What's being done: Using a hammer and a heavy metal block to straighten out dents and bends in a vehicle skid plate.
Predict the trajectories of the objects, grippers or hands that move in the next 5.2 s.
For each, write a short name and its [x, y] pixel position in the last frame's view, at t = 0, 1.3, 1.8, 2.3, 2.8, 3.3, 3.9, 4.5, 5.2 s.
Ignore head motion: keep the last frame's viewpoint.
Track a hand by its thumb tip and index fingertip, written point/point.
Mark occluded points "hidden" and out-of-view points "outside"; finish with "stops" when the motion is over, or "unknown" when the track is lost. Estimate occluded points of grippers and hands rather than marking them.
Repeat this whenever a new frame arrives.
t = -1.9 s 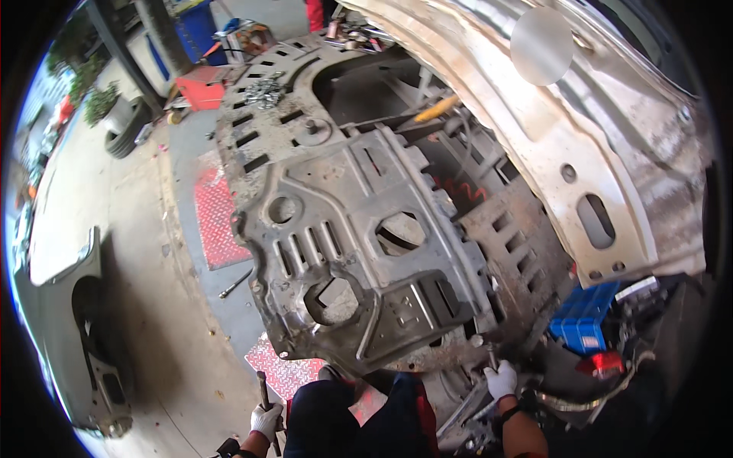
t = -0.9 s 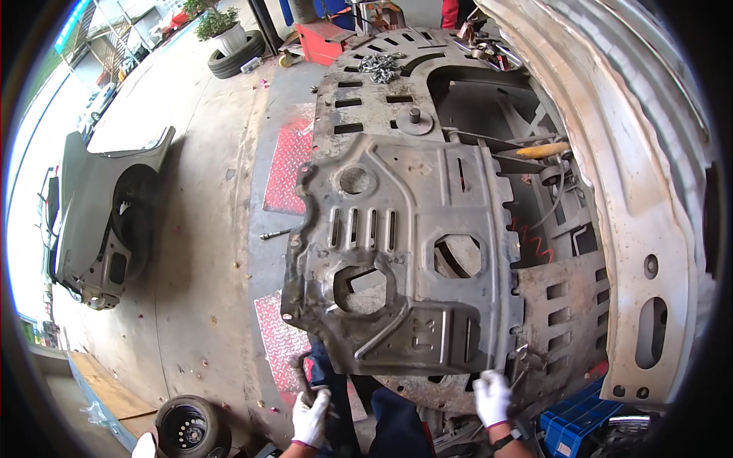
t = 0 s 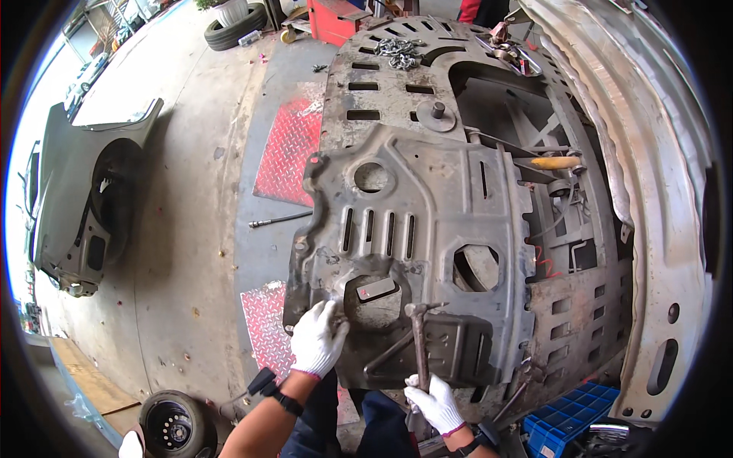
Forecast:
small hammer: [419, 343] [416, 340] [397, 323] [380, 326] [367, 374] [317, 365] [243, 324] [281, 336] [390, 322]
heavy sledgehammer: [531, 378] [531, 378] [531, 378] [531, 378] [531, 378] [526, 375] [509, 448] [516, 444] [457, 326]
left hand: [343, 324]/[330, 304] [321, 339]/[308, 344] [320, 322]/[307, 327] [318, 325]/[293, 316] [386, 388]/[388, 386] [341, 375]/[338, 374] [260, 344]/[264, 346] [294, 364]/[296, 366] [393, 341]/[379, 349]
right hand: [407, 392]/[409, 385] [410, 379]/[414, 376] [398, 354]/[389, 360] [386, 360]/[388, 364] [435, 412]/[438, 405] [489, 408]/[501, 408] outside outside [440, 366]/[440, 375]

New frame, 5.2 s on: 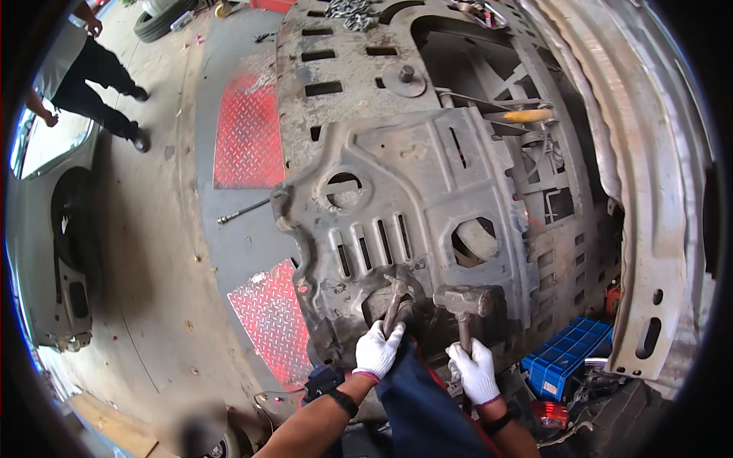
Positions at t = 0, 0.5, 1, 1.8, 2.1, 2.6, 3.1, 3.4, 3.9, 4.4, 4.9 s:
small hammer: [393, 307] [386, 305] [384, 311] [395, 311] [392, 307] [408, 309] [397, 304] [422, 309] [405, 303] [410, 304] [389, 298]
heavy sledgehammer: [463, 307] [450, 291] [414, 308] [462, 300] [496, 308] [457, 306] [466, 326] [462, 299] [511, 308] [466, 290] [439, 285]
left hand: [401, 326]/[387, 334] [395, 321]/[387, 333] [393, 319]/[384, 326] [399, 322]/[390, 325] [394, 319]/[382, 320] [408, 321]/[395, 327] [401, 318]/[392, 325] [423, 321]/[411, 323] [408, 319]/[398, 323] [413, 319]/[400, 324] [395, 313]/[386, 322]
right hand: [452, 346]/[454, 353] [443, 329]/[441, 337] [420, 339]/[429, 341] [453, 334]/[441, 342] [463, 342]/[456, 344] [448, 334]/[434, 344] [439, 355]/[431, 349] [452, 328]/[437, 341] [481, 339]/[469, 344] [459, 323]/[444, 336] [438, 312]/[428, 324]

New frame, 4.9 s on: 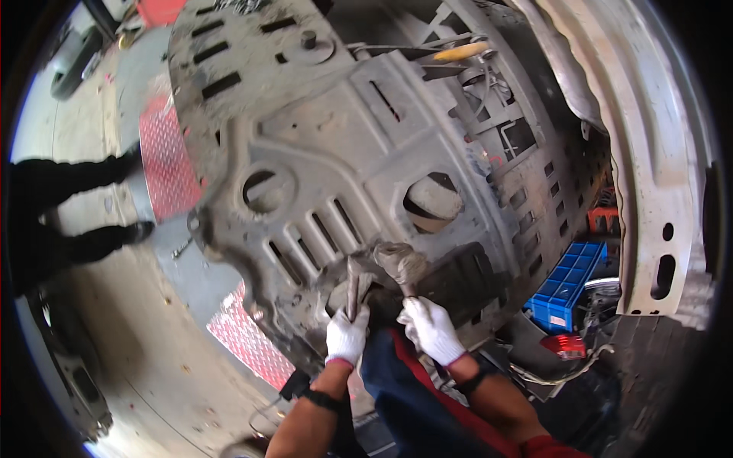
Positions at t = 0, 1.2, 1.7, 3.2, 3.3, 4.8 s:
small hammer: [353, 291] [359, 303] [308, 333] [241, 386] [243, 383] [339, 386]
heavy sledgehammer: [402, 268] [375, 292] [403, 282] [465, 416] [466, 414] [500, 286]
left hand: [364, 306]/[359, 317] [366, 312]/[355, 319] [323, 341]/[320, 342] [261, 397]/[259, 391] [262, 392]/[259, 385] [354, 375]/[354, 373]
right hand: [411, 298]/[403, 313] [395, 321]/[393, 333] [415, 316]/[407, 327] [459, 435]/[463, 441] [459, 430]/[464, 436] [490, 315]/[498, 312]

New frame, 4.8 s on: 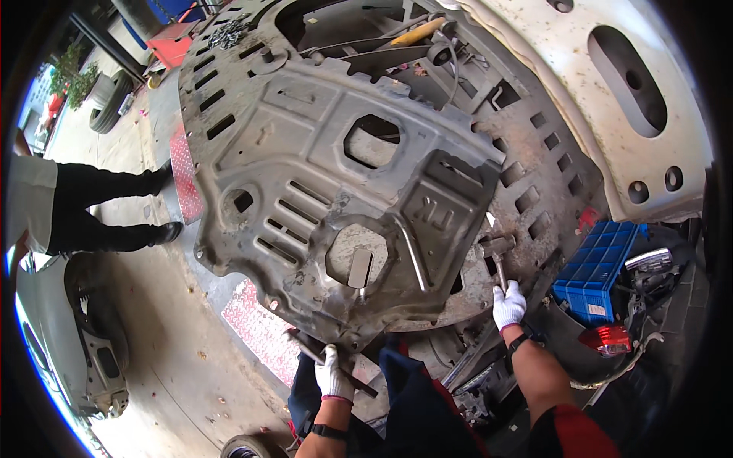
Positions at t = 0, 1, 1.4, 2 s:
gray metal skid plate: [341, 197] [343, 203] [340, 212] [280, 214]
small hammer: [314, 354] [187, 258] [201, 309] [255, 385]
left hand: [330, 344]/[333, 344] [208, 254]/[204, 251] [223, 305]/[215, 304] [267, 367]/[270, 368]
right hand: [498, 290]/[508, 288] [365, 329]/[363, 334] [400, 335]/[398, 330] [393, 262]/[409, 259]

